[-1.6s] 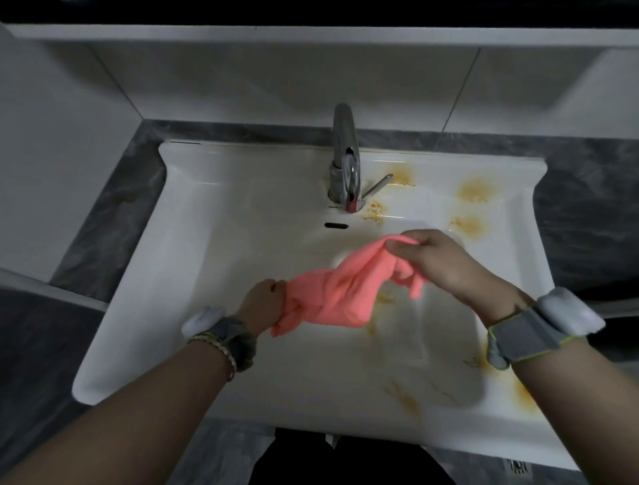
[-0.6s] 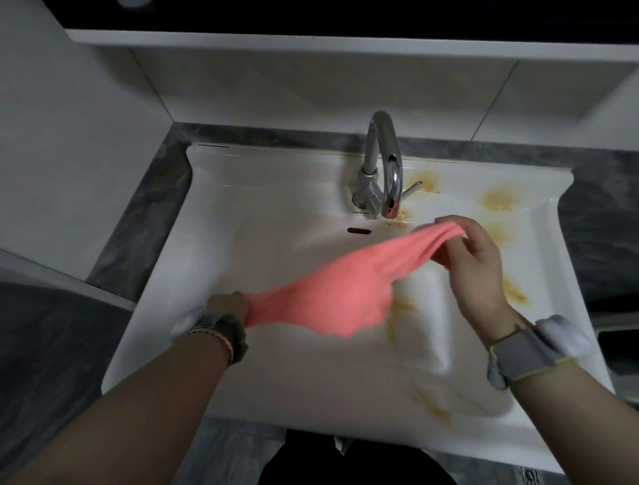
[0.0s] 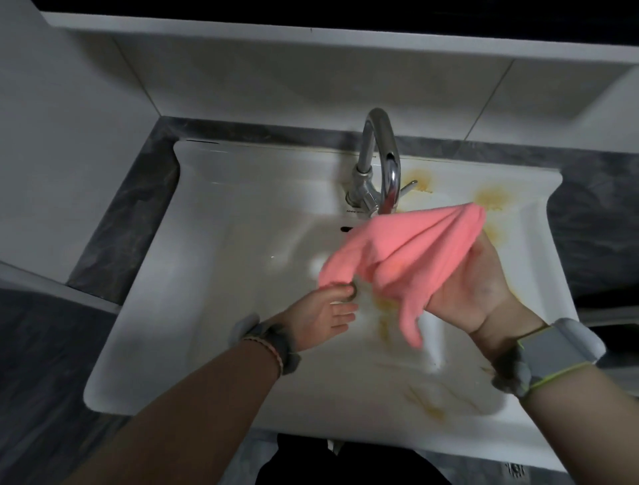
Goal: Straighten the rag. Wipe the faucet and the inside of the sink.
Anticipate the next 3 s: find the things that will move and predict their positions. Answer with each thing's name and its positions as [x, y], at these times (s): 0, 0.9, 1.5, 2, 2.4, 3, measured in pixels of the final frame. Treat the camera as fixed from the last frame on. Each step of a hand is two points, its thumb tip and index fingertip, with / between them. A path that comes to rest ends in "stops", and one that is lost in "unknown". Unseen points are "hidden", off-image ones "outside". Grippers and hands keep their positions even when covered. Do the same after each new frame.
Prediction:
pink cleaning rag: [409, 252] [388, 302] [366, 276] [376, 273] [373, 289] [364, 235]
left hand: [353, 295]/[362, 292] [331, 262]/[317, 260] [322, 279]/[326, 261] [317, 267]/[313, 278] [370, 282]/[379, 279] [313, 211]/[314, 197]
right hand: [460, 210]/[393, 217] [446, 262]/[421, 271] [405, 297]/[410, 267] [420, 282]/[425, 284] [374, 254]/[368, 271] [351, 239]/[359, 229]

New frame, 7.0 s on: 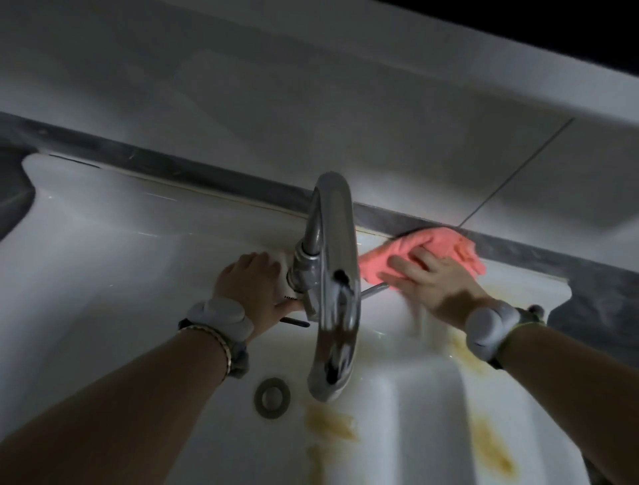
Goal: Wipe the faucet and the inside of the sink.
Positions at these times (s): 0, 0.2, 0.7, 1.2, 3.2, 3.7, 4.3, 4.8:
pink cleaning rag: [421, 251] [409, 240] [406, 284] [315, 342] [348, 373] [317, 392] [322, 416] [364, 420]
left hand: [289, 282]/[268, 268] [293, 290]/[273, 264] [292, 290]/[273, 265] [242, 297]/[240, 264] [230, 440]/[231, 369] [233, 443]/[231, 370] [235, 440]/[233, 371] [229, 449]/[231, 369]
right hand: [414, 279]/[391, 277] [378, 264]/[360, 270] [381, 300]/[381, 283] [268, 376]/[278, 350] [362, 416]/[352, 387] [303, 417]/[300, 394] [284, 462]/[280, 422] [362, 464]/[339, 432]

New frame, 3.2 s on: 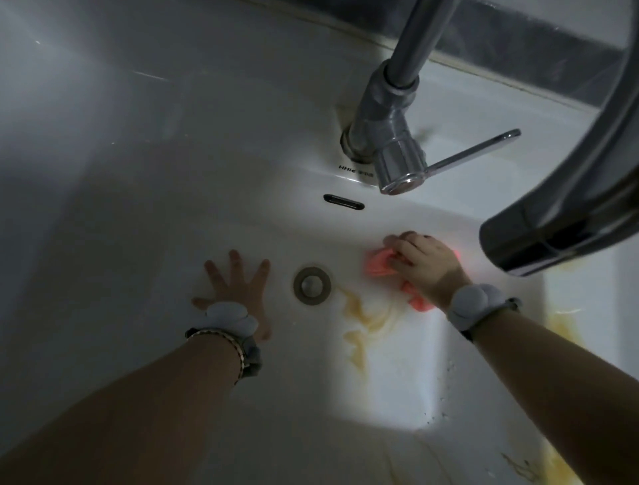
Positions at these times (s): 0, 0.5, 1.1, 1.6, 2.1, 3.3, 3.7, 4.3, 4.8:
pink cleaning rag: [397, 266] [363, 283] [367, 306] [409, 312] [482, 295] [349, 420] [344, 430] [406, 474] outside
left hand: [271, 323]/[266, 258] [275, 326]/[266, 259] [276, 323]/[268, 260] [271, 331]/[266, 257] [271, 329]/[263, 259] [272, 327]/[263, 259] [269, 324]/[259, 258] [276, 434]/[260, 465] outside
right hand: [411, 307]/[402, 279] [347, 305]/[343, 284] [328, 344]/[322, 309] [405, 349]/[382, 321] [448, 328]/[444, 319] [316, 430]/[307, 431] [310, 419]/[317, 426] [366, 483]/[362, 462] outside

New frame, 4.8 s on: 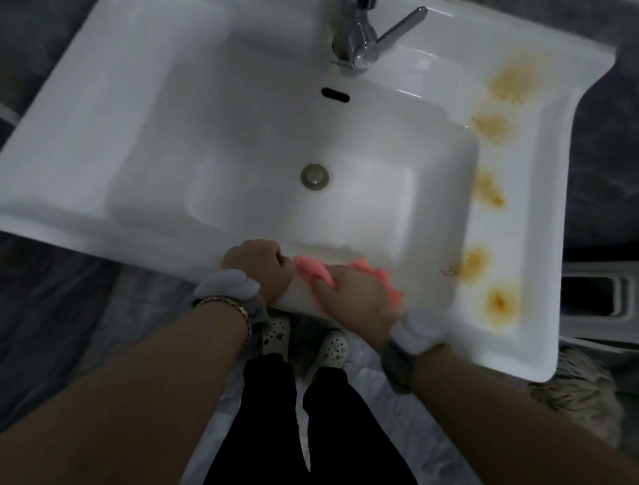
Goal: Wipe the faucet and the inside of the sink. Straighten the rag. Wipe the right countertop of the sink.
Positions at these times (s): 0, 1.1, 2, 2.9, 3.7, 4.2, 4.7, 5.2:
pink cleaning rag: [337, 274] [441, 260] [460, 205] [511, 128] [498, 37] [463, 6] outside [613, 47]
left hand: [280, 257]/[272, 268] [278, 251]/[273, 260] [450, 160]/[448, 151] [488, 100]/[495, 81] [434, 103]/[429, 70] [439, 97]/[433, 65] [438, 98]/[433, 65] [434, 102]/[426, 74]
right hand: [313, 272]/[309, 269] [396, 271]/[401, 285] [482, 170]/[455, 172] [514, 149]/[511, 147] [466, 73]/[475, 46] [460, 36]/[451, 12] outside/[405, 8] [596, 71]/[600, 44]

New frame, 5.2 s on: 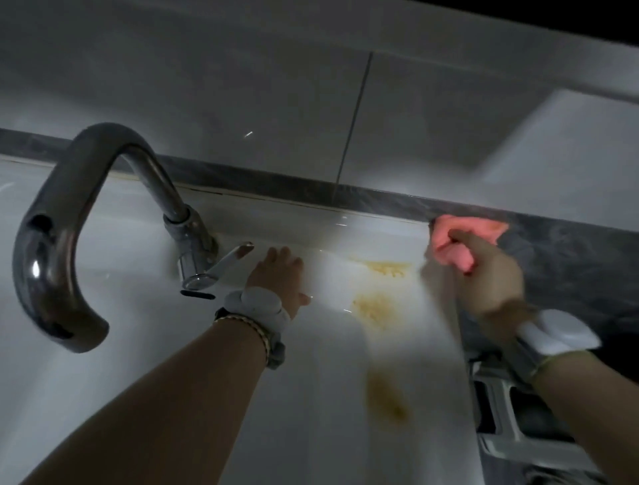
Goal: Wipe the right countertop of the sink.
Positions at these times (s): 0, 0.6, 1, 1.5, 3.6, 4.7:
pink cleaning rag: [461, 238] [418, 275] [354, 270] [424, 277] [340, 335] [411, 379]
right hand: [454, 262]/[450, 232] [406, 302]/[389, 287] [363, 291]/[352, 293] [396, 299]/[408, 276] [344, 358]/[341, 355] [415, 439]/[405, 376]

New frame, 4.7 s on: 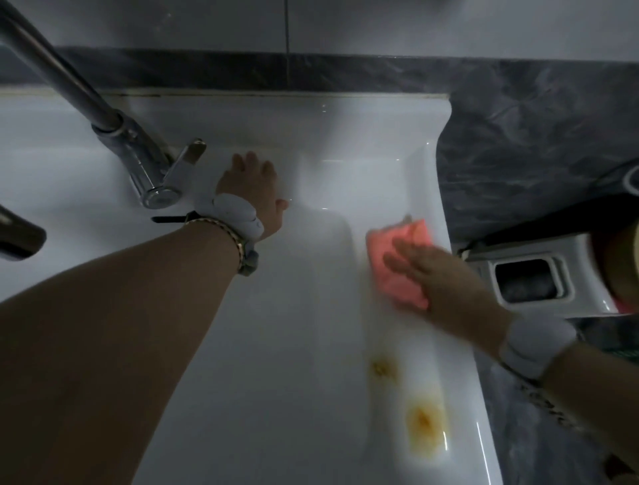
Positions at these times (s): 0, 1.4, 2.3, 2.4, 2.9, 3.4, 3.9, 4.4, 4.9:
pink cleaning rag: [397, 262] [427, 315] [451, 356] [451, 355] [382, 308] [366, 318] [347, 408] [365, 466] [442, 423]
left hand: [281, 200]/[262, 167] [300, 275]/[300, 257] [425, 324]/[412, 337] [410, 306]/[440, 353] [308, 332]/[315, 348] [233, 411]/[224, 439] [214, 437]/[207, 468] [218, 441]/[210, 461] [223, 439]/[215, 469]
right hand: [405, 311]/[391, 260] [426, 356]/[422, 335] [454, 358]/[436, 340] [428, 366]/[424, 339] [399, 348]/[386, 304] [365, 335]/[360, 305] [333, 415]/[340, 398] [384, 464]/[366, 460] [443, 437]/[436, 429]

